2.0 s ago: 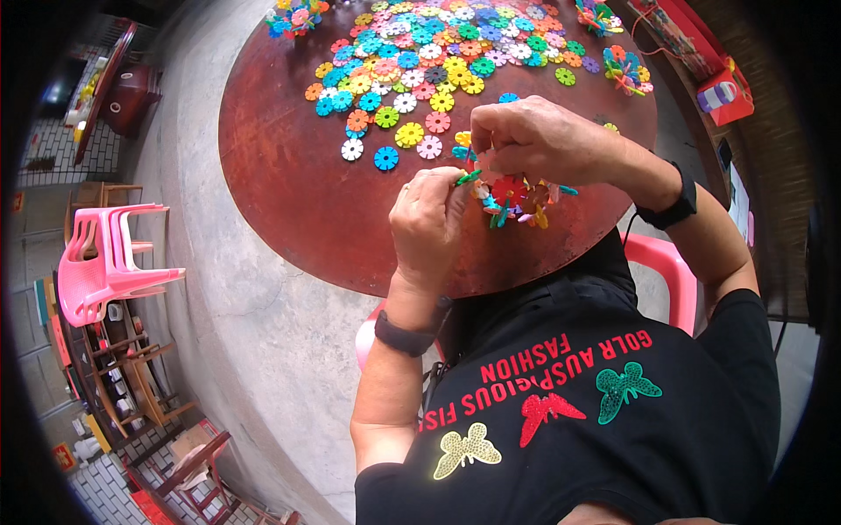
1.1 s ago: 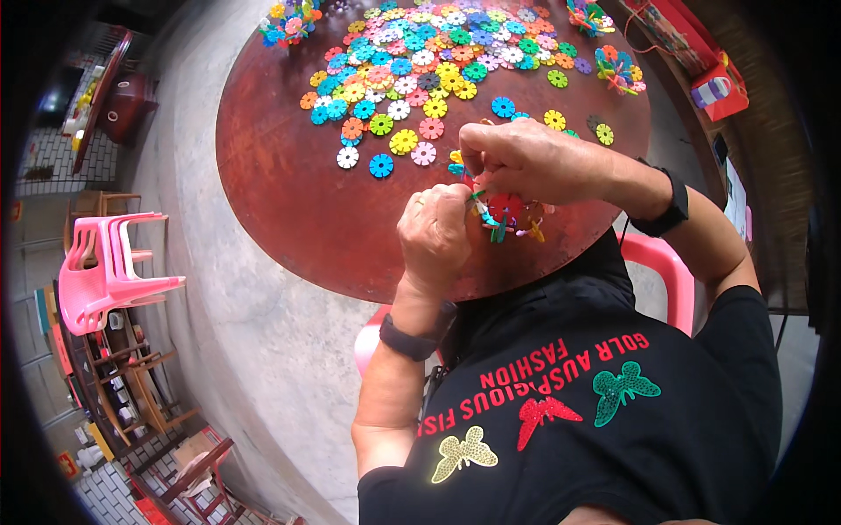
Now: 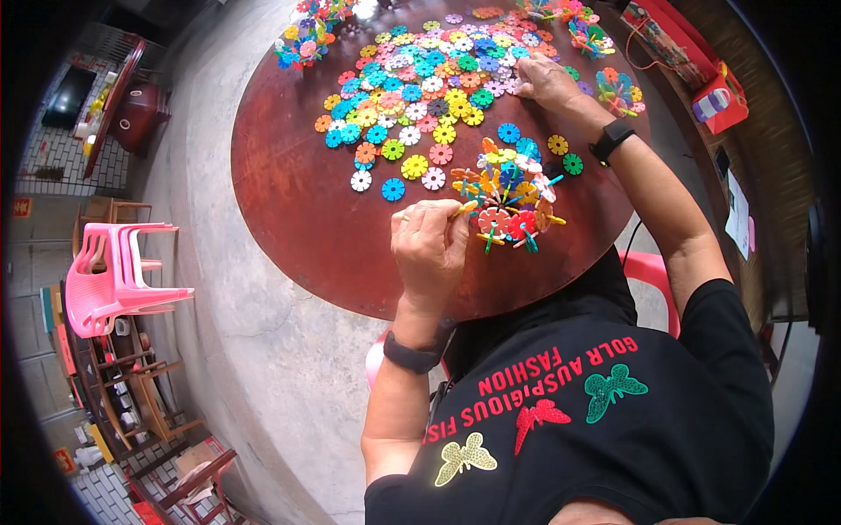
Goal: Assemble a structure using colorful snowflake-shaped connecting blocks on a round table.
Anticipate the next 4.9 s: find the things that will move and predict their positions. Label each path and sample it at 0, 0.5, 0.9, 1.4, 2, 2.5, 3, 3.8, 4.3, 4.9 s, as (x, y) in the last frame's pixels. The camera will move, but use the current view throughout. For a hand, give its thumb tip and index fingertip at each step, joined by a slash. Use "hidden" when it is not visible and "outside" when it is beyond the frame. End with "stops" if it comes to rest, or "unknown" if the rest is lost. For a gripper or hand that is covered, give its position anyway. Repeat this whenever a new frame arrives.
multicolored snowflake block ball: (507, 199) (506, 200) (504, 209) (503, 212) (510, 218) (513, 214) (512, 215) (519, 201) stops
pink snowflake disc: (494, 220) (498, 223) (501, 224) (500, 223) (503, 233) (505, 230) (508, 234) (533, 228) (546, 227) (545, 227)
white snowflake disc: (514, 87) (526, 108) (487, 188) (487, 200) hidden hidden hidden (506, 221) (520, 229) (520, 228)
left hand: (464, 213)/(458, 205) (464, 221)/(461, 223) (470, 222)/(464, 224) (471, 219)/(465, 220) (469, 219)/(469, 216) (476, 223)/(471, 220) (477, 225)/(469, 230) (471, 225)/(461, 220) (481, 230)/(474, 237) (478, 231)/(475, 235)
right hand: (519, 85)/(522, 73) (520, 104)/(528, 99) (487, 169)/(484, 161) (490, 187)/(483, 177) (493, 205)/(477, 192) (496, 202)/(485, 186) (495, 211)/(486, 195) (589, 160)/(581, 151) (590, 155)/(581, 144) (557, 100)/(564, 91)

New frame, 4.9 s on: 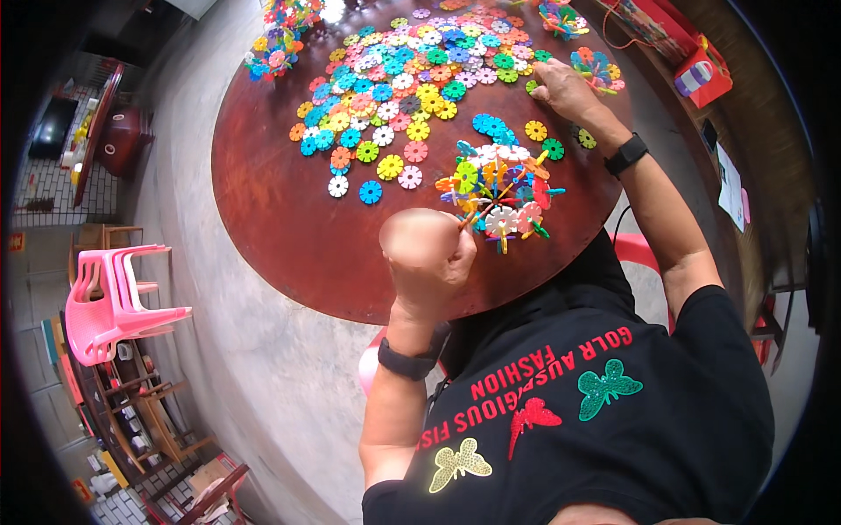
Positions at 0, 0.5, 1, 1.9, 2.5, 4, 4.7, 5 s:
multicolored snowflake block ball: (501, 194) (498, 200) (493, 208) (495, 212) (484, 205) (468, 213) stops
white snowflake disc: (502, 220) (500, 221) (499, 222) (497, 223) (486, 214) (498, 226) (493, 219) (493, 215)
lime green snowflake disc: (534, 88) (485, 176) (480, 202) (475, 199) (462, 201) (475, 240) (469, 234) (468, 232)
left hand: (459, 227)/(457, 231) (462, 222)/(455, 229) (465, 216)/(454, 218) (463, 210)/(455, 211) (448, 204)/(442, 204) (486, 225)/(439, 165) (500, 229)/(439, 167) (495, 224)/(442, 171)
right hand: (534, 85)/(541, 75) (494, 156)/(483, 145) (482, 182)/(479, 171) (475, 183)/(468, 166) (461, 178)/(441, 157) (489, 181)/(460, 154) (481, 248)/(456, 167) (477, 241)/(452, 169)

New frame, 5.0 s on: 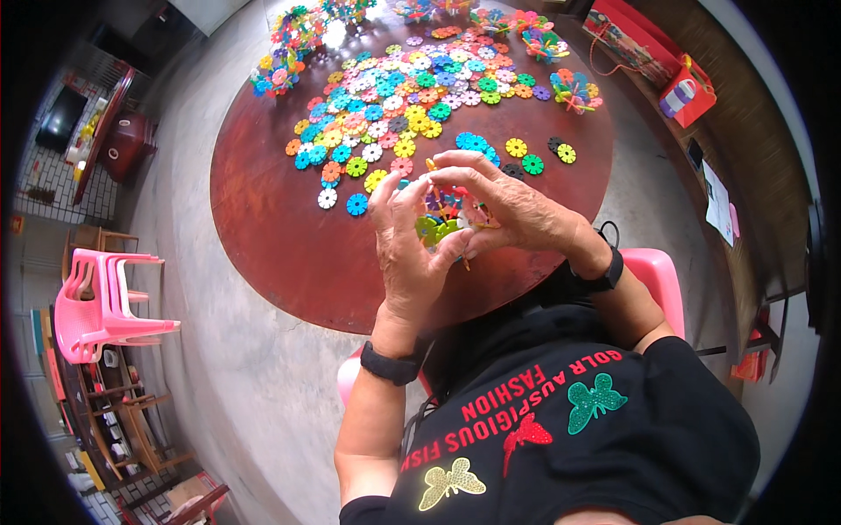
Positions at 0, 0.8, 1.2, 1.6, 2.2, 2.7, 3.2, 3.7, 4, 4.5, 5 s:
white snowflake disc: (472, 217) (478, 215) (480, 226) (480, 226) (479, 227) (473, 229) (473, 229) (470, 233) (468, 235) (476, 232) (476, 227)
lime green snowflake disc: (447, 232) (452, 234) (457, 237) (457, 237) (460, 239) (452, 241) (452, 241) (447, 245) (444, 247) (456, 251) (459, 253)
yellow snowflake disc: (516, 148) (516, 148) (516, 148) (526, 146) (531, 141) stops
dark green snowflake disc: (532, 164) (532, 164) (532, 164) (532, 164) (532, 164) (532, 164) (536, 156) (503, 207) (466, 204) stops
left hand: (476, 229)/(425, 179) (467, 228)/(425, 177) (425, 242)/(398, 169) (503, 261)/(454, 219) (459, 225)/(441, 212) (405, 213)/(399, 207) (427, 249)/(423, 240) (476, 233)/(468, 217) (444, 223)/(438, 213) stops
right hand: (458, 248)/(434, 176) (477, 246)/(437, 166) (526, 138)/(511, 128) (526, 149)/(528, 140) (527, 144)/(518, 127) (533, 150)/(524, 132) (532, 169)/(529, 156) (498, 234)/(503, 204) (488, 251)/(497, 224) (492, 236)/(500, 227) (490, 234)/(497, 221)

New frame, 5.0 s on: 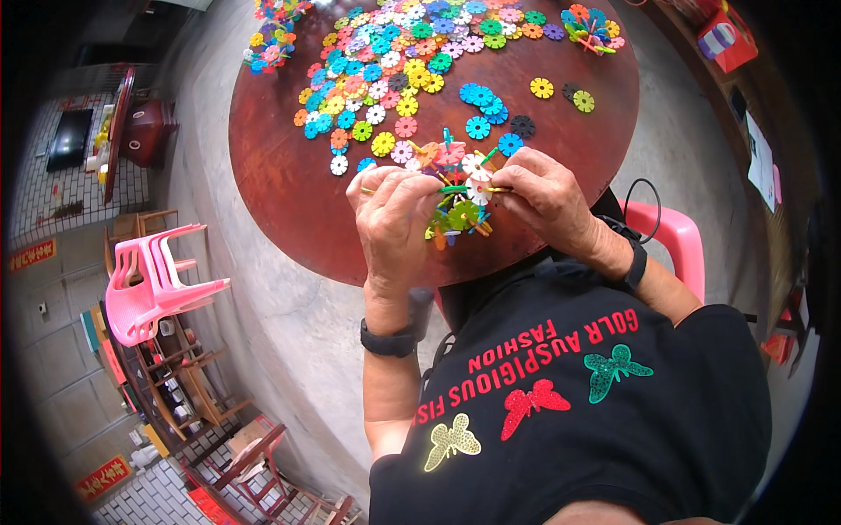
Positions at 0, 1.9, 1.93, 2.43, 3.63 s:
dark green snowflake disc: (455, 189) (480, 193) (479, 194) (474, 201) (467, 190)
left hand: (439, 191)/(437, 186) (453, 197)/(460, 189) (454, 197)/(460, 189) (451, 207)/(457, 195) (465, 220)/(452, 207)
right hand: (494, 197)/(499, 185) (485, 206)/(472, 170) (483, 208)/(474, 172) (476, 218)/(482, 186) (538, 100)/(532, 81)

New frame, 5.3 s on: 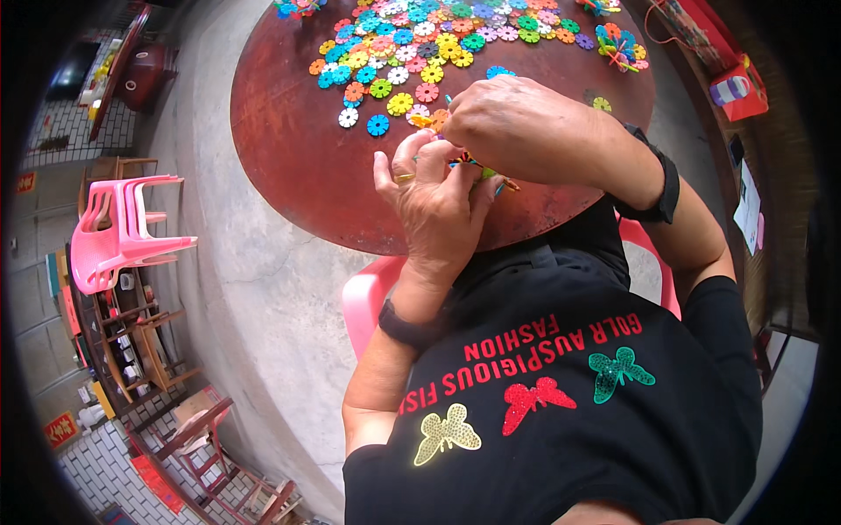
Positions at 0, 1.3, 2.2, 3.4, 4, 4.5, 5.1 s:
multicolored snowflake block ball: (463, 151) (472, 165) (472, 160) (471, 167) (466, 174) (469, 183) (467, 174)
white snowflake disc: hidden hidden (492, 144) (489, 147) (483, 157) (482, 171) (483, 156)
lime green snowflake disc: hidden (482, 188) (488, 176) (490, 184) (480, 196) (479, 213) (481, 195)
yellow snowflake disc: hidden (471, 156) (485, 166) hidden (474, 189) (477, 195) (471, 187)
dark green snowflake disc: hidden hidden (470, 146) (469, 150) (460, 160) (459, 175) (461, 157)
left hand: (495, 178)/(479, 173) (471, 158)/(467, 150) (457, 175)/(463, 166) (460, 192)/(468, 185) (447, 198)/(451, 196) (445, 212)/(458, 205) (449, 184)/(449, 164)
right hand: (482, 152)/(473, 140) (483, 162)/(477, 140) (491, 194)/(500, 157) (490, 206)/(492, 159) (481, 219)/(481, 172) (481, 238)/(478, 191) (483, 216)/(483, 175)

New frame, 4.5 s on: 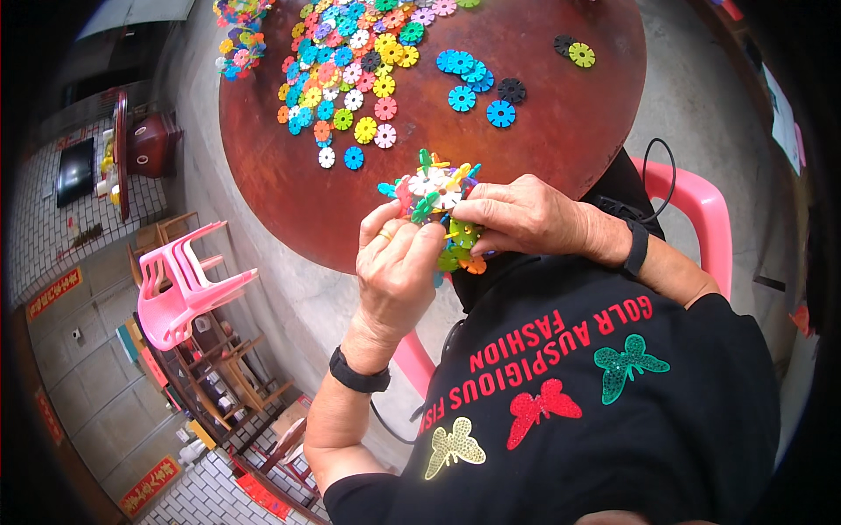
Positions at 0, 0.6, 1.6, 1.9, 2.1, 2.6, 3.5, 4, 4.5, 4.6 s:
multicolored snowflake block ball: (439, 210) (432, 203) (433, 189) (434, 181) (433, 185) (434, 183) (436, 186) (406, 199) (428, 197) (428, 194)
white snowflake disc: (447, 194) (442, 178) (440, 160) (443, 157) (441, 158) (443, 155) (447, 159) (431, 172) (442, 160) (432, 158)
lime green snowflake disc: (463, 232) (459, 214) (462, 187) (465, 183) (464, 183) (466, 181) (469, 185) (463, 185) (457, 185) (451, 179)
yellow snowflake disc: (445, 226) (435, 220) (442, 197) (443, 193) (442, 194) (447, 191) (448, 194) (421, 211) (434, 196) (435, 192)
dark green snowflake disc: (424, 206) (420, 188) (421, 171) (426, 172) (424, 173) (430, 169) (435, 174) (417, 186) (427, 172) (419, 172)
black snowflake disc: (565, 46) (565, 46) (565, 46) (565, 46) (565, 46) (538, 45) (510, 56) (486, 67) stops
blue snowflake disc: (461, 98) (461, 98) (461, 98) (461, 98) (461, 98) (461, 98) (469, 99) (423, 260) (430, 231) (428, 230)
left hand: (429, 240)/(437, 232) (413, 223)/(401, 209) (463, 237)/(434, 222) (459, 226)/(436, 217) (458, 226)/(435, 211) (465, 223)/(441, 216) (466, 231)/(442, 216) (456, 247)/(431, 241) (423, 225)/(416, 222) (421, 223)/(415, 221)
right hand: (474, 254)/(453, 212) (469, 233)/(453, 195) (474, 202)/(451, 165) (488, 161)/(473, 127) (556, 35)/(554, 15) (534, 50)/(540, 41) (475, 89)/(463, 78) (451, 247)/(440, 236) (482, 231)/(481, 200) (483, 226)/(480, 196)

